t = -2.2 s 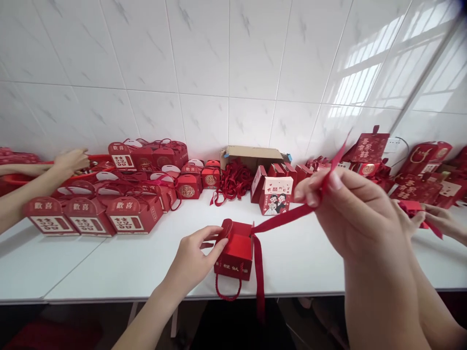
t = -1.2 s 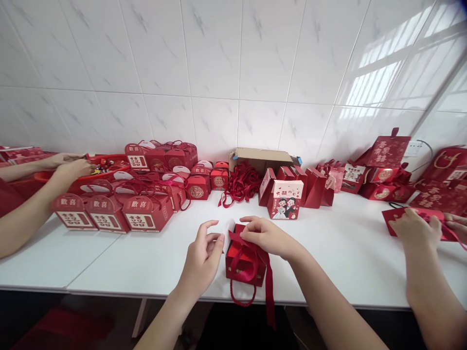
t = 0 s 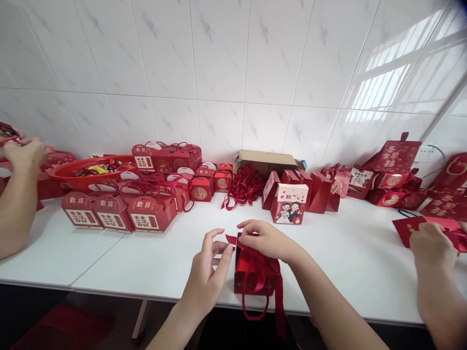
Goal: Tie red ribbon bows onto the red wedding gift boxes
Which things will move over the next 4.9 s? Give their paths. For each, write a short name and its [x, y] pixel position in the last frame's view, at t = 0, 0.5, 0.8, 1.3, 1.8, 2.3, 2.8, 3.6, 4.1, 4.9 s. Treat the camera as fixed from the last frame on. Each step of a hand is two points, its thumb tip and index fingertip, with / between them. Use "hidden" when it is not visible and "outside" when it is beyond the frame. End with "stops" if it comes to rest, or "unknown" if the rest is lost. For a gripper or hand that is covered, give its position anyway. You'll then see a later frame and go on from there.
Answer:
red satin ribbon: [263, 259] [249, 247] [255, 245] [262, 253] [254, 242] [254, 248] [254, 247] [255, 245] [253, 252] [254, 246]
left hand: [229, 245]/[227, 235] [209, 250]/[203, 261] [216, 240]/[217, 244] [237, 245]/[230, 256] [236, 227]/[224, 237] [235, 238]/[223, 250] [222, 269]/[227, 270] [223, 253]/[222, 250] [204, 246]/[205, 256] [202, 238]/[197, 239]
right hand: [241, 240]/[246, 251] [271, 231]/[272, 232] [276, 250]/[278, 261] [272, 266]/[280, 273] [279, 242]/[292, 260] [276, 247]/[287, 260] [288, 258]/[283, 269] [296, 255]/[294, 254] [309, 259]/[311, 260] [323, 250]/[324, 252]

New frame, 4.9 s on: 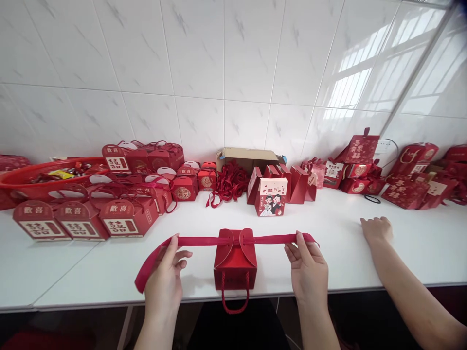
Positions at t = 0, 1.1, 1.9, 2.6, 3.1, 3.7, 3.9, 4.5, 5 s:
red satin ribbon: [235, 240] [236, 225] [239, 211] [243, 182] [232, 199] [238, 200] [239, 197] [237, 240] [237, 246]
left hand: [183, 238]/[177, 240] [229, 173]/[231, 176] [233, 171]/[237, 176] [246, 175]/[236, 196] [233, 187]/[232, 199] [241, 198]/[243, 203] [243, 209]/[243, 199] [161, 254]/[163, 237] [188, 246]/[182, 254]
right hand: [298, 237]/[299, 239] [258, 175]/[253, 176] [257, 172]/[251, 174] [248, 179]/[242, 180] [254, 198]/[238, 198] [254, 199]/[236, 196] [253, 200]/[239, 194] [311, 237]/[306, 237] [294, 239]/[290, 234]

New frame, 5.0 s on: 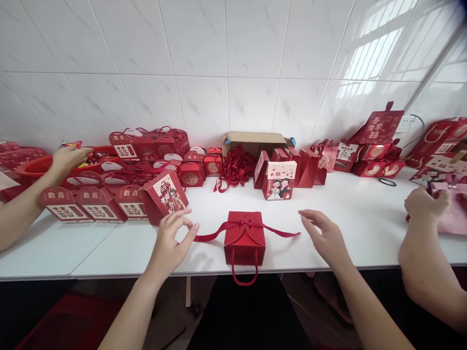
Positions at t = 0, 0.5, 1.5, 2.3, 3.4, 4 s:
red satin ribbon: [245, 226] [247, 226] [252, 228] [264, 215] [253, 211] [250, 216]
left hand: [198, 226]/[193, 233] [238, 224]/[229, 219] [239, 227]/[221, 233] [266, 234]/[253, 230] [252, 212]/[250, 198] [246, 209]/[242, 204]
right hand: [302, 219]/[298, 215] [257, 220]/[266, 229] [267, 224]/[275, 230] [270, 213]/[272, 222] [265, 205]/[256, 204] [251, 222]/[250, 227]

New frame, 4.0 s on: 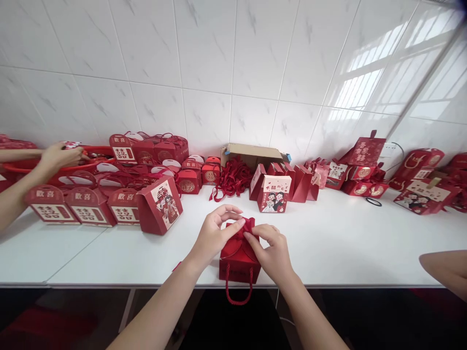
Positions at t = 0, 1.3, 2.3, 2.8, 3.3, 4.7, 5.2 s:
red square gift box with rope handles: [240, 257] [242, 264] [242, 262] [246, 260] [246, 257] [251, 270] [248, 265]
red satin ribbon: [247, 227] [242, 233] [242, 236] [245, 236] [243, 231] [255, 245] [250, 243]
left hand: [243, 220]/[239, 216] [245, 219]/[244, 220] [242, 238]/[241, 238] [242, 236]/[243, 236] [242, 228]/[240, 224] [249, 237]/[254, 237] [242, 237]/[245, 239]
right hand: [247, 234]/[246, 239] [245, 238]/[234, 245] [246, 231]/[250, 234] [249, 239]/[243, 237] [245, 234]/[240, 240] [264, 249]/[256, 240] [266, 239]/[246, 238]

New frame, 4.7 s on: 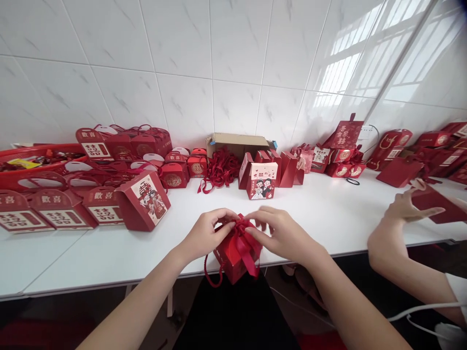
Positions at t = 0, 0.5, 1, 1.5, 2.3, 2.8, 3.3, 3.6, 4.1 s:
left hand: [235, 223]/[240, 222] [228, 224]/[233, 226] [234, 232]/[230, 231] [234, 229]/[231, 234] [237, 223]/[233, 224] [241, 219]/[225, 227] [241, 225]/[221, 227] [240, 226]/[231, 226] [242, 227]/[230, 228]
right hand: [250, 232]/[242, 225] [253, 223]/[233, 225] [254, 224]/[235, 234] [253, 233]/[233, 243] [243, 222]/[248, 224] [245, 219]/[249, 225] [248, 218]/[249, 225] [252, 216]/[253, 221] [251, 219]/[254, 224]

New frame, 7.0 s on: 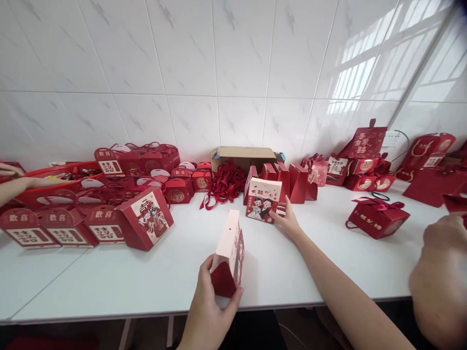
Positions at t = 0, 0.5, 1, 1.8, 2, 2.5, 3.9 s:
pink-topped favor box with cartoon bride and groom: [263, 200] [253, 226] [259, 231] [260, 230] [274, 230] [311, 205] [308, 198]
cream-topped favor box with cartoon couple faces: [228, 255] [229, 237] [234, 238] [234, 238] [250, 235] [294, 206] [289, 197]
red tapered favor box with traditional couple picture: [146, 219] [146, 219] [146, 219] [207, 245] [224, 242] [274, 209] [270, 197]
left hand: [236, 282]/[217, 257] [237, 265]/[219, 236] [144, 237]/[107, 225] [191, 272]/[194, 261] [218, 267]/[219, 245] [270, 229]/[268, 209] [241, 217]/[225, 205]
right hand: [270, 210]/[279, 195] [249, 254]/[259, 225] [265, 259]/[279, 235] [264, 264]/[275, 237] [275, 259]/[283, 235] [298, 231]/[319, 210] unknown

